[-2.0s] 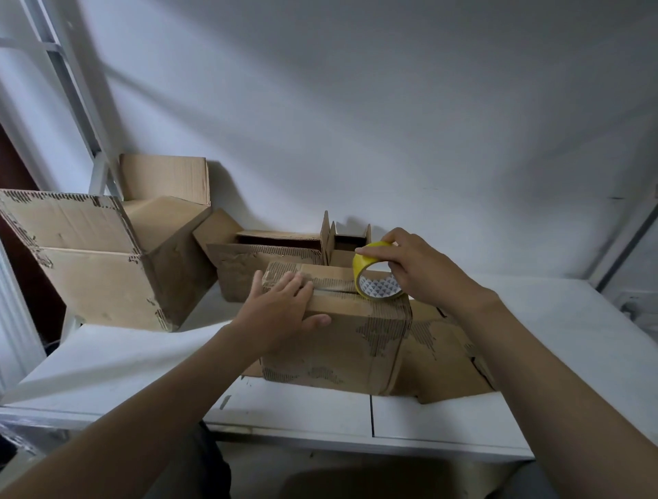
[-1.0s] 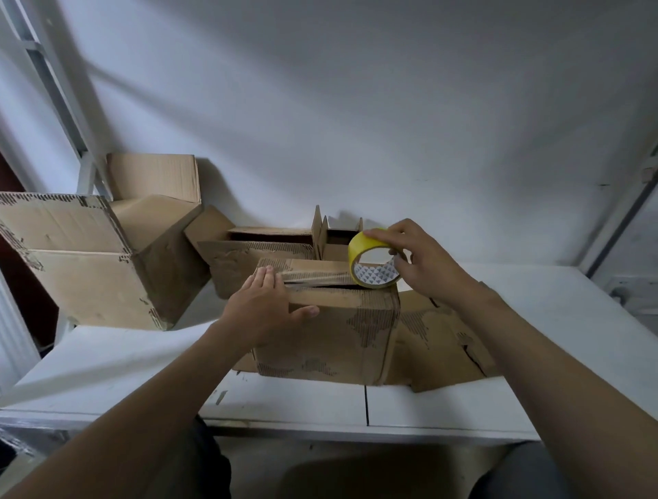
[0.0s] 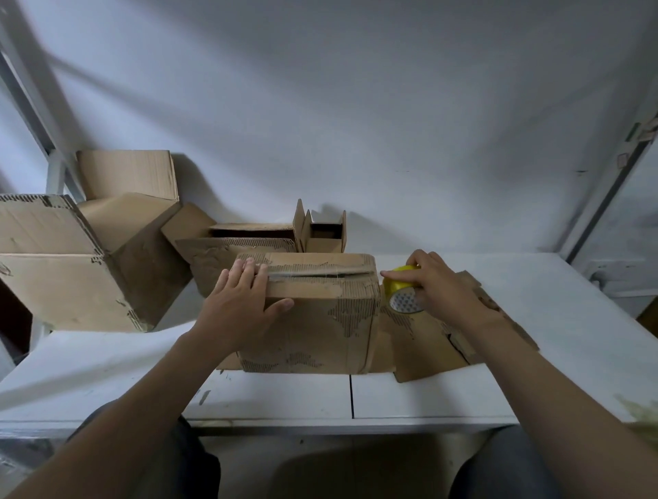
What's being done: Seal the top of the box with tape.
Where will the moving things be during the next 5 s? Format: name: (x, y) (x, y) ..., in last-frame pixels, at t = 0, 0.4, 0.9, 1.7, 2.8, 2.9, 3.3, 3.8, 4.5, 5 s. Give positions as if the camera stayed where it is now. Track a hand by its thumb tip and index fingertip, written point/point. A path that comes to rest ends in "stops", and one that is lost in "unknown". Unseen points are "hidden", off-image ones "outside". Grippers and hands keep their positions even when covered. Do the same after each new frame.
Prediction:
narrow brown cardboard box: (308, 314) (297, 310) (295, 309) (306, 322) (331, 321) (330, 320) (328, 318) (327, 322) (334, 318) (337, 321)
yellow tape roll: (404, 290) (399, 301) (401, 301) (326, 391) (326, 391) (326, 391) (326, 391) (323, 423) (332, 407) (334, 410)
left hand: (291, 301)/(265, 263) (362, 307)/(346, 270) (380, 304)/(365, 274) (310, 332)/(287, 308) (331, 329)/(334, 309) (329, 332)/(332, 311) (312, 342)/(287, 332) (329, 367)/(321, 373) (336, 372)/(334, 367) (335, 375)/(333, 370)
right hand: (421, 285)/(383, 269) (410, 298)/(382, 270) (400, 268)/(384, 254) (346, 301)/(332, 285) (345, 312)/(336, 300) (337, 318)/(330, 305) (324, 339)/(330, 306) (326, 335)/(327, 308) (311, 283)/(330, 286) (313, 282)/(333, 290)

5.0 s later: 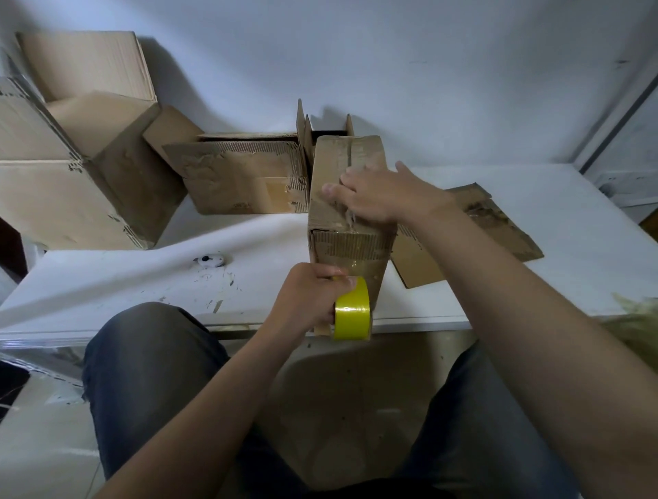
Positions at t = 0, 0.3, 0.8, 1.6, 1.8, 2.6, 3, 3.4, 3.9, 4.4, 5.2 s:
narrow brown cardboard box: (351, 226) (346, 224) (344, 227) (344, 227) (340, 228) (334, 208) (331, 215) (344, 228) (347, 230) (345, 229) (351, 229)
yellow tape roll: (352, 309) (353, 312) (352, 315) (342, 316) (342, 316) (342, 316) (342, 316) (342, 316) (347, 325) (342, 327) (328, 336)
small white box cutter: (210, 260) (210, 260) (210, 260) (210, 260) (210, 260) (222, 267) (261, 231) (375, 236) (360, 272) (361, 274) (429, 281)
left hand: (352, 277)/(347, 274) (351, 279)/(348, 278) (350, 281)/(347, 281) (287, 280)/(274, 274) (240, 284)/(229, 272) (220, 268)/(218, 264) (267, 246)/(253, 223) (324, 267)/(300, 262) (346, 280)/(351, 285) (341, 280)/(350, 289) (332, 294)/(336, 298)
right hand: (326, 183)/(344, 196) (340, 249)/(342, 205) (341, 259)/(343, 208) (344, 261)/(361, 204) (333, 264)/(338, 212) (309, 242)/(314, 215) (307, 225)/(319, 208) (367, 238)/(376, 229) (359, 275)/(355, 261) (354, 280)/(350, 268) (420, 284)/(422, 272)

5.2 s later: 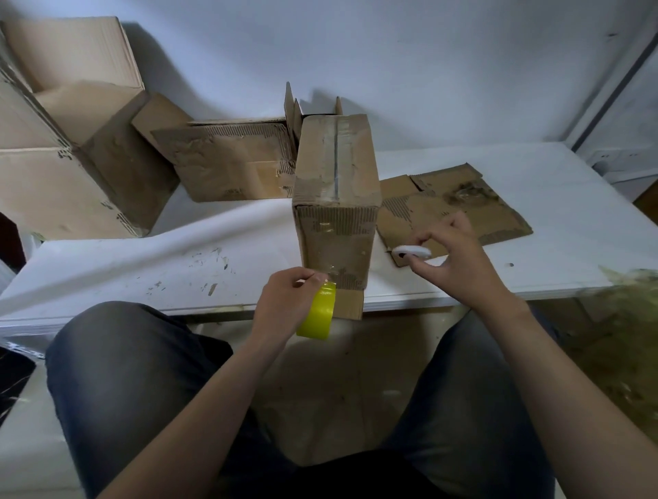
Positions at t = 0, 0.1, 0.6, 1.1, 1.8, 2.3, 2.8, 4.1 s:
yellow tape roll: (318, 311) (317, 307) (317, 304) (302, 300) (318, 267) (337, 252) (367, 233) (419, 202)
small white box cutter: (411, 252) (418, 260) (412, 269) stops
left hand: (321, 270)/(325, 275) (319, 268)/(323, 272) (321, 267)/(323, 267) (310, 256)/(312, 263) (297, 233)/(313, 237) (306, 213)/(304, 220) (333, 231)/(333, 216) (271, 192)/(275, 189)
right hand: (405, 258)/(407, 245) (409, 263)/(413, 256) (397, 186)/(384, 164) (321, 217)/(325, 188) (306, 267)/(333, 204) (334, 281)/(318, 232) (364, 242)/(350, 222) (423, 221)/(399, 205)

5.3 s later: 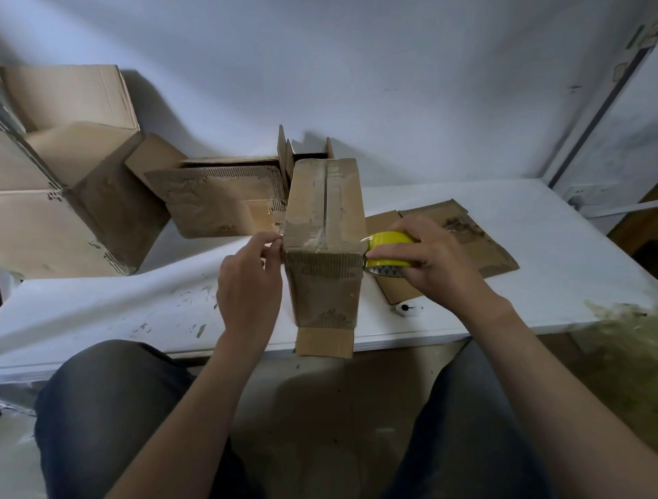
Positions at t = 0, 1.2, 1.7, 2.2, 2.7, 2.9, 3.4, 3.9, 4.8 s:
narrow brown cardboard box: (325, 247) (321, 246) (325, 245) (321, 245) (316, 246) (314, 246) (300, 230) (300, 236) (286, 238)
yellow tape roll: (390, 254) (381, 258) (375, 260) (369, 262) (369, 262) (369, 262) (340, 271) (341, 274) (317, 261)
left hand: (275, 239)/(276, 231) (313, 263)/(302, 240) (331, 254)/(332, 247) (293, 255)/(291, 231) (278, 262)/(278, 255) (319, 277)/(283, 248) (314, 248)/(243, 217) (312, 250)/(239, 220) (280, 257)/(245, 223)
right hand: (390, 263)/(372, 251) (383, 258)/(362, 253) (343, 247)/(337, 240) (346, 259)/(336, 231) (345, 259)/(335, 232) (342, 266)/(334, 235) (343, 290)/(344, 247) (332, 282)/(321, 253) (303, 281)/(299, 248)

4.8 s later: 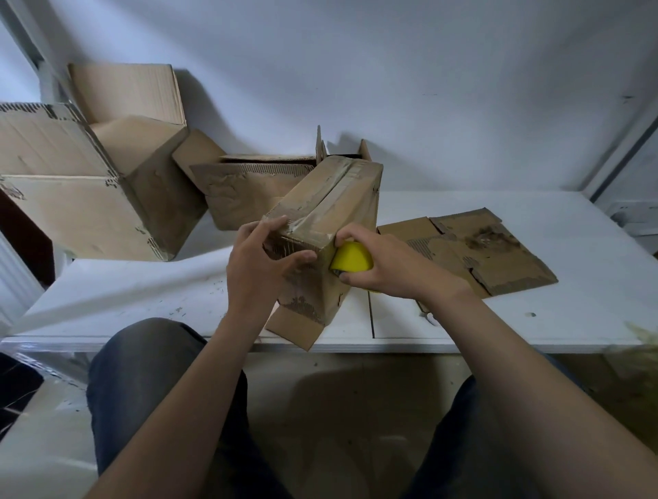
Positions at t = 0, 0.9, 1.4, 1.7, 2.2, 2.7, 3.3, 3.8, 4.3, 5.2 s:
narrow brown cardboard box: (321, 235) (321, 228) (324, 227) (319, 218) stops
yellow tape roll: (352, 258) (313, 280) (307, 269) (309, 268) (309, 271) (311, 271) (315, 272) (315, 276) (314, 276) (322, 290)
small white box cutter: (432, 318) (432, 318) (432, 318) (432, 318) (442, 321) (449, 323) (353, 240) (284, 241) (280, 238) (290, 236)
left hand: (317, 252)/(283, 217) (292, 252)/(248, 191) (284, 244)/(246, 192) (273, 252)/(246, 255) (305, 258)/(282, 259) (303, 260)/(285, 262) (306, 255)/(291, 250) (303, 251)/(291, 248) (301, 250)/(290, 247) (311, 265)/(300, 258)
right hand: (336, 277)/(335, 245) (301, 301)/(311, 271) (295, 289)/(306, 264) (297, 289)/(308, 254) (409, 305)/(407, 293) (441, 328)/(435, 314) (345, 251)/(337, 234) (296, 245)/(287, 238) (291, 246)/(286, 243) (297, 242)/(301, 237)

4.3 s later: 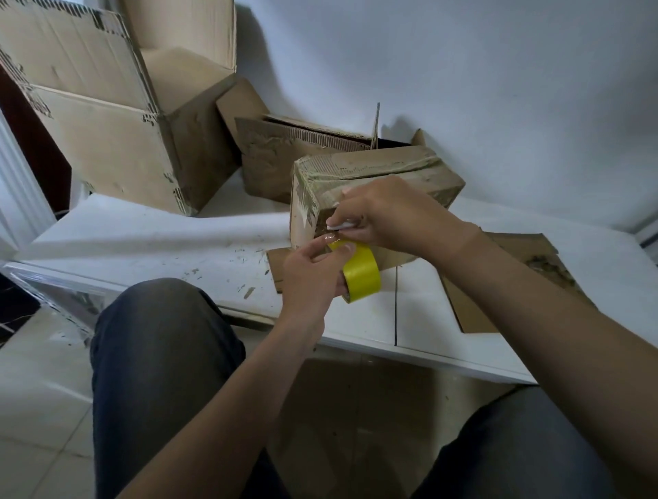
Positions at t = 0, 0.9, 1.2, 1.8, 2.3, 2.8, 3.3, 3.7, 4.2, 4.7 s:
narrow brown cardboard box: (360, 196) (360, 196) (360, 196) (360, 196) (366, 213) (364, 213) (368, 208) stops
yellow tape roll: (357, 271) (363, 289) (349, 291) (326, 297) (314, 279) (306, 279) (313, 292) (358, 305) (411, 294) (418, 272)
small white box cutter: (341, 225) (353, 225) (375, 222) (397, 312) (397, 315) (397, 315) (397, 315) (400, 313) (515, 286) (528, 294)
left hand: (349, 240)/(335, 232) (357, 259)/(344, 248) (348, 266)/(336, 253) (341, 278)/(330, 258) (326, 261)/(315, 237) (315, 261)/(307, 240) (323, 276)/(315, 255) (372, 290)/(362, 271) (428, 284)/(417, 264) (431, 262)/(421, 240)
right hand: (341, 233)/(335, 229) (350, 231)/(354, 226) (374, 226)/(369, 217) (395, 309)/(394, 302) (325, 189)/(316, 176) (324, 225)/(315, 176) (359, 235)/(351, 199) (400, 320)/(394, 308) (498, 283)/(498, 285) (462, 210)/(472, 168)

